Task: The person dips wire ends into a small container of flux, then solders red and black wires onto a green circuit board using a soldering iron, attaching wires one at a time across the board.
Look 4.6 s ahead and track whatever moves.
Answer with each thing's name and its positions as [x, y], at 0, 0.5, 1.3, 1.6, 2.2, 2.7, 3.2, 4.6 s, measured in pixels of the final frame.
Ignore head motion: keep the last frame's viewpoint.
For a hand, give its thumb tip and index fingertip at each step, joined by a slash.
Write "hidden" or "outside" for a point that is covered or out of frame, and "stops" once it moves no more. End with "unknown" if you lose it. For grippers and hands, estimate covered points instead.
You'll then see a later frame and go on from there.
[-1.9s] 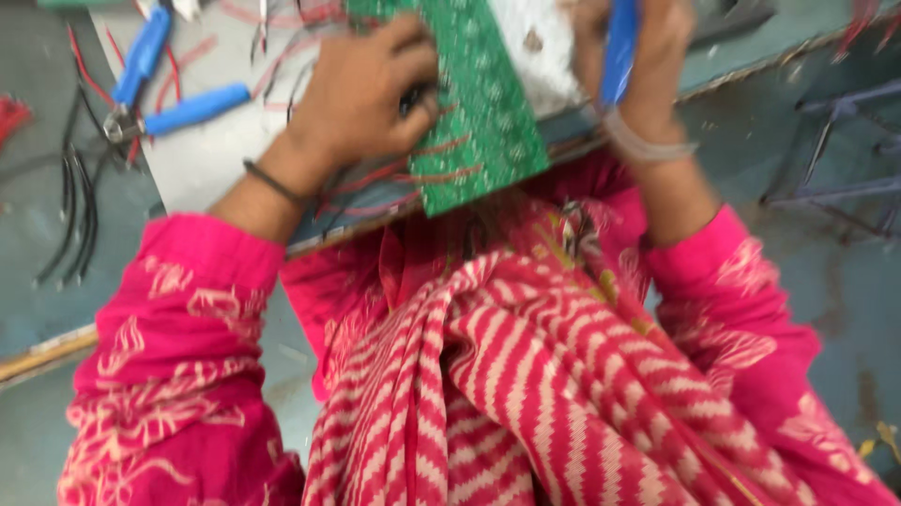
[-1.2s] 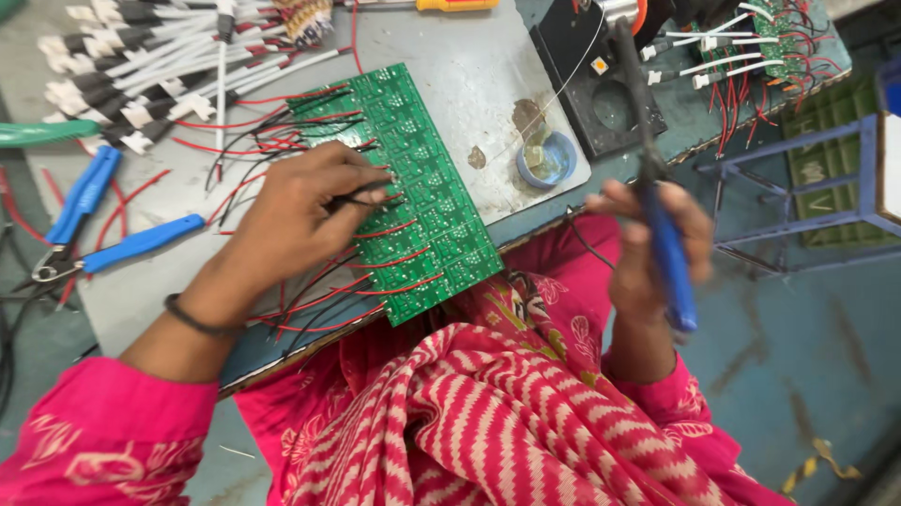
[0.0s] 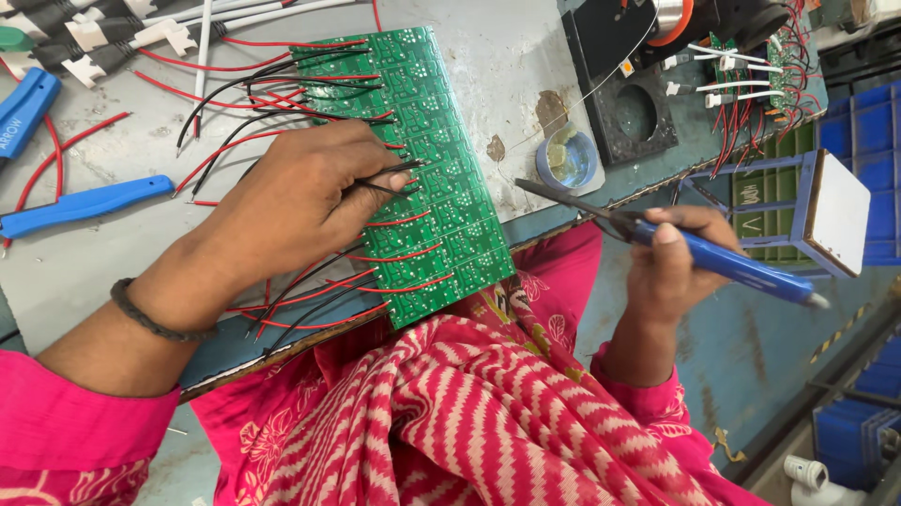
blue-handled soldering iron: [656, 235] [684, 253] [680, 248] [674, 242] [661, 199] [648, 203] [624, 200] [604, 229]
bunch of short black wires: [377, 177] [378, 176] [379, 175] [377, 175] [373, 170] [357, 167] [386, 216] [405, 240]
left hand: [390, 190]/[391, 178] [392, 190]/[396, 176] [392, 190]/[396, 176] [388, 187]/[392, 175] [388, 175]/[397, 157] [376, 172]/[380, 138] [400, 211]/[397, 194] [420, 236]/[413, 221]
right hand: [672, 228]/[670, 219] [699, 245]/[695, 240] [692, 240]/[691, 233] [693, 230]/[687, 226] [694, 188]/[670, 184] [679, 197]/[655, 195] [654, 195]/[631, 201] [605, 215]/[590, 215]

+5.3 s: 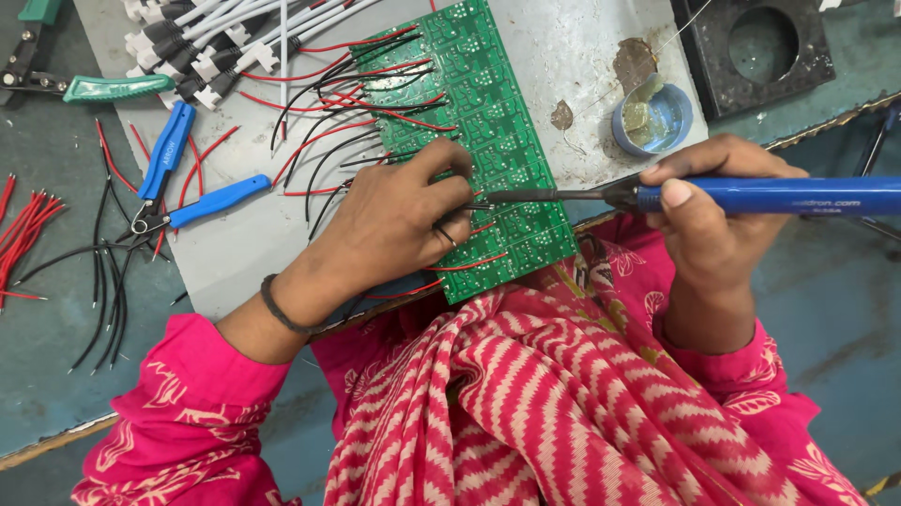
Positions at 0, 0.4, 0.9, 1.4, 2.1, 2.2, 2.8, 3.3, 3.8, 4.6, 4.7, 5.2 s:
blue-handled soldering iron: [679, 197] [664, 214] [670, 197] [668, 203] [647, 224] [643, 225] [663, 205] [671, 214] [680, 210] [737, 197] [749, 204] [814, 260]
bunch of short black wires: [448, 222] [446, 219] [445, 217] [446, 218] [445, 218] [446, 217] [446, 217] [446, 216] [446, 216] [432, 196] [434, 193] [402, 167]
left hand: [466, 219]/[456, 201] [465, 217]/[458, 201] [462, 216]/[457, 200] [462, 217]/[459, 200] [463, 220]/[460, 201] [463, 220]/[460, 201] [463, 220]/[460, 201] [463, 222]/[458, 204] [463, 223]/[458, 204] [459, 206]/[461, 190] [461, 202]/[463, 186] [442, 156]/[452, 151]
right hand: [678, 180]/[669, 173] [652, 201]/[645, 192] [675, 184]/[664, 173] [674, 189]/[666, 178] [632, 218]/[649, 198] [626, 220]/[629, 206] [666, 194]/[657, 176] [672, 203]/[667, 182] [685, 197]/[682, 184] [791, 198]/[776, 179] [804, 207]/[782, 188] [882, 272]/[855, 254]

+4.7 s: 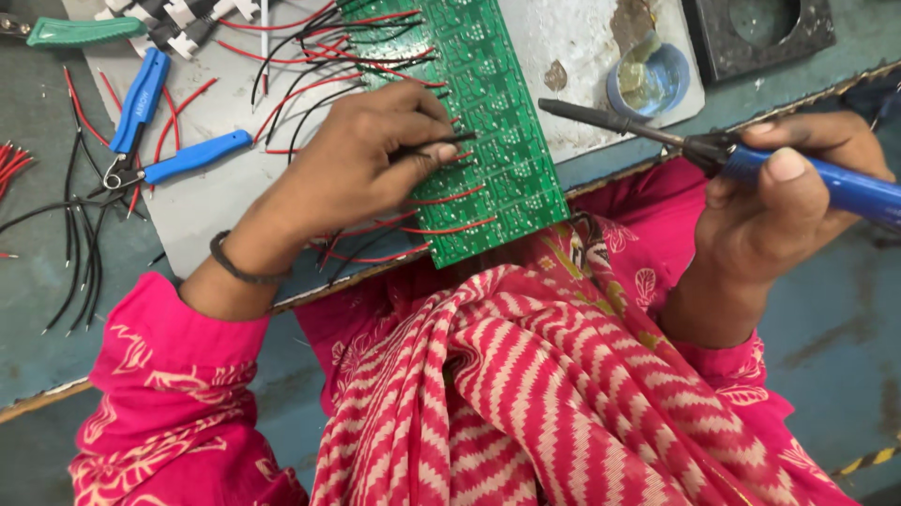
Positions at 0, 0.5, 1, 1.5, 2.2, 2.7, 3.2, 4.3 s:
blue-handled soldering iron: [743, 160] [806, 220] [805, 236] [754, 183] [714, 201] [683, 200] [673, 194] [765, 166]
bunch of short black wires: [420, 146] [385, 112] [429, 189] [421, 206] [444, 220] [444, 211] stops
left hand: [448, 155]/[451, 140] [427, 101]/[438, 96] [443, 195]/[439, 179] [445, 197]/[437, 193] [467, 213]/[456, 204] [463, 208]/[453, 199] stops
right hand: [799, 160]/[778, 144] [873, 231]/[848, 215] [865, 248]/[841, 229] [808, 184]/[779, 174] [760, 201]/[744, 178] [710, 185]/[683, 182] [689, 178]/[661, 178] [808, 152]/[797, 152]

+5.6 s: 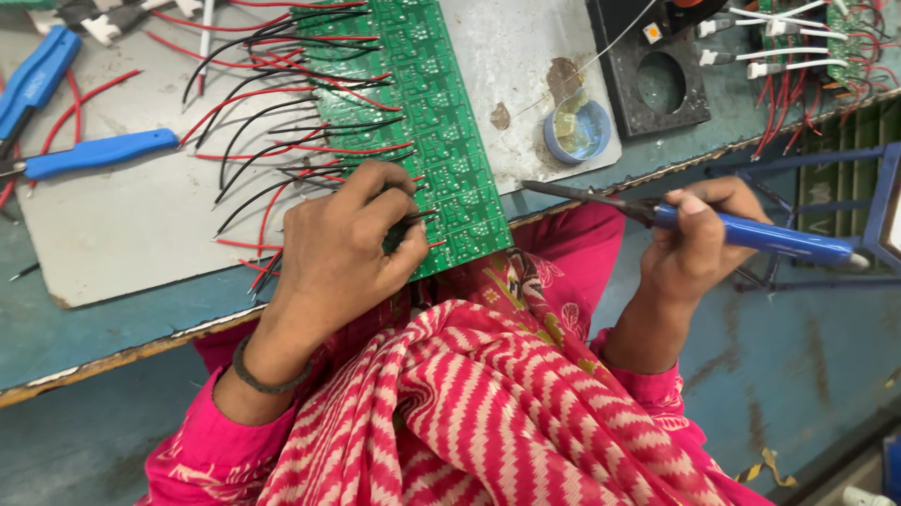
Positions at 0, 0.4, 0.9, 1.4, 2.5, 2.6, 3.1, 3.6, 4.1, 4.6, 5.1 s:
blue-handled soldering iron: [681, 221] [653, 233] [608, 233] [613, 230] [609, 235] [609, 236] [641, 225] [653, 213] [680, 234] stops
bunch of short black wires: [400, 228] [402, 224] [402, 221] [401, 222] [405, 223] [405, 223] [406, 221] [406, 219] [407, 222] [380, 227] [393, 225]
left hand: [421, 225]/[402, 217] [418, 225]/[402, 213] [416, 226]/[400, 214] [413, 225]/[400, 212] [419, 225]/[400, 220] [419, 225]/[399, 220] [419, 226]/[401, 217] [425, 226]/[408, 211] [429, 231]/[411, 214] [407, 220]/[404, 205] [404, 216]/[397, 208]
right hand: [705, 201]/[690, 206] [688, 220]/[671, 219] [622, 214]/[611, 215] [627, 216]/[618, 216] [615, 222]/[605, 217] [615, 223]/[605, 218] [673, 212]/[674, 200] [697, 219]/[685, 185] [725, 244]/[693, 208] [725, 256]/[694, 221] [723, 248]/[688, 212]

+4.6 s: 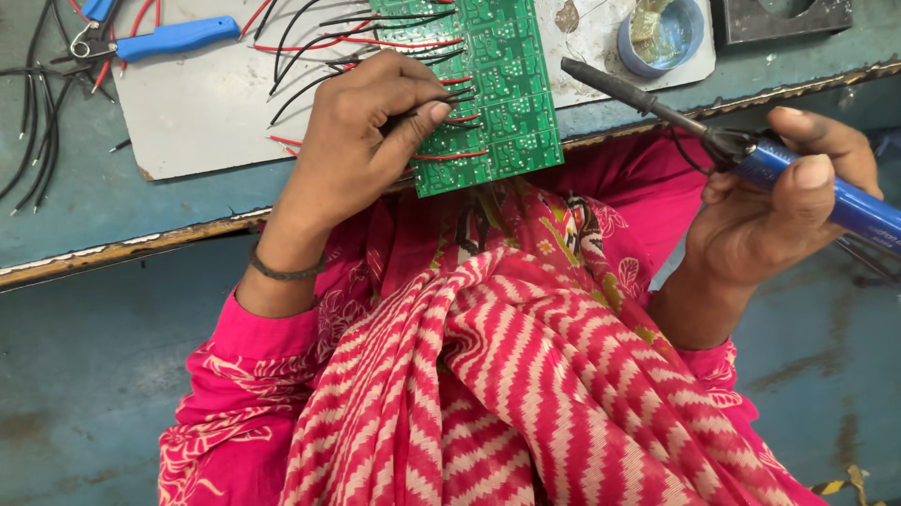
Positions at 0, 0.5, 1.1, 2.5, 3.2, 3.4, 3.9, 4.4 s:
blue-handled soldering iron: [760, 160] [759, 151] [768, 165] [724, 159] [723, 174] [728, 162] [810, 114] [779, 97]
bunch of short black wires: [414, 117] [421, 107] [411, 131] [441, 205] [437, 204] [435, 202] [440, 190] [437, 185]
left hand: [441, 110]/[441, 95] [434, 97]/[428, 88] [432, 117]/[426, 104] [461, 171]/[462, 157] [460, 174]/[457, 156] stops
right hand: [822, 172]/[790, 135] [822, 161]/[784, 124] [827, 168]/[789, 135] [770, 164]/[758, 139] [768, 161]/[737, 160] [774, 162]/[757, 140] [848, 102]/[823, 93] [781, 59]/[777, 70]

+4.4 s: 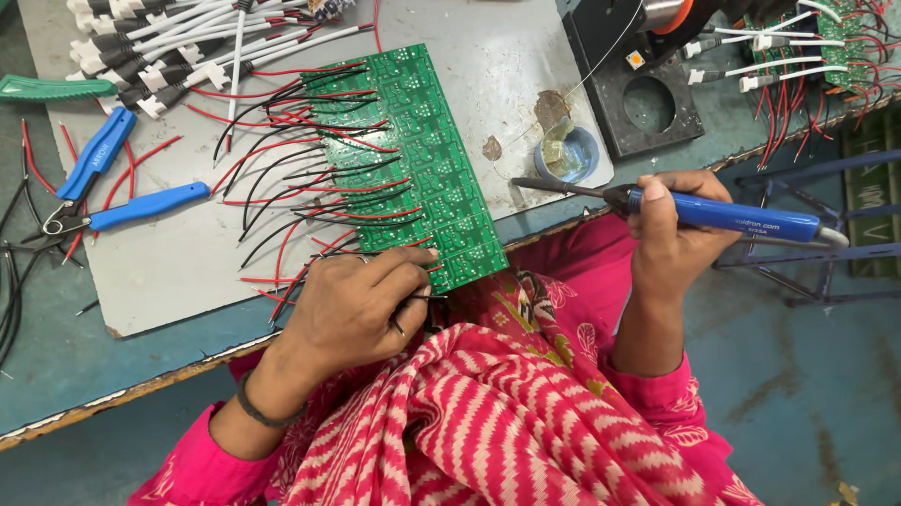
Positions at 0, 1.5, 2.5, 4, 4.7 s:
blue-handled soldering iron: [662, 207] [615, 263] [604, 285] [628, 276] [638, 272]
right hand: [656, 181]/[656, 187] [622, 250]/[629, 246] [607, 273]/[618, 262] [641, 269]/[649, 256] [650, 266]/[661, 253]

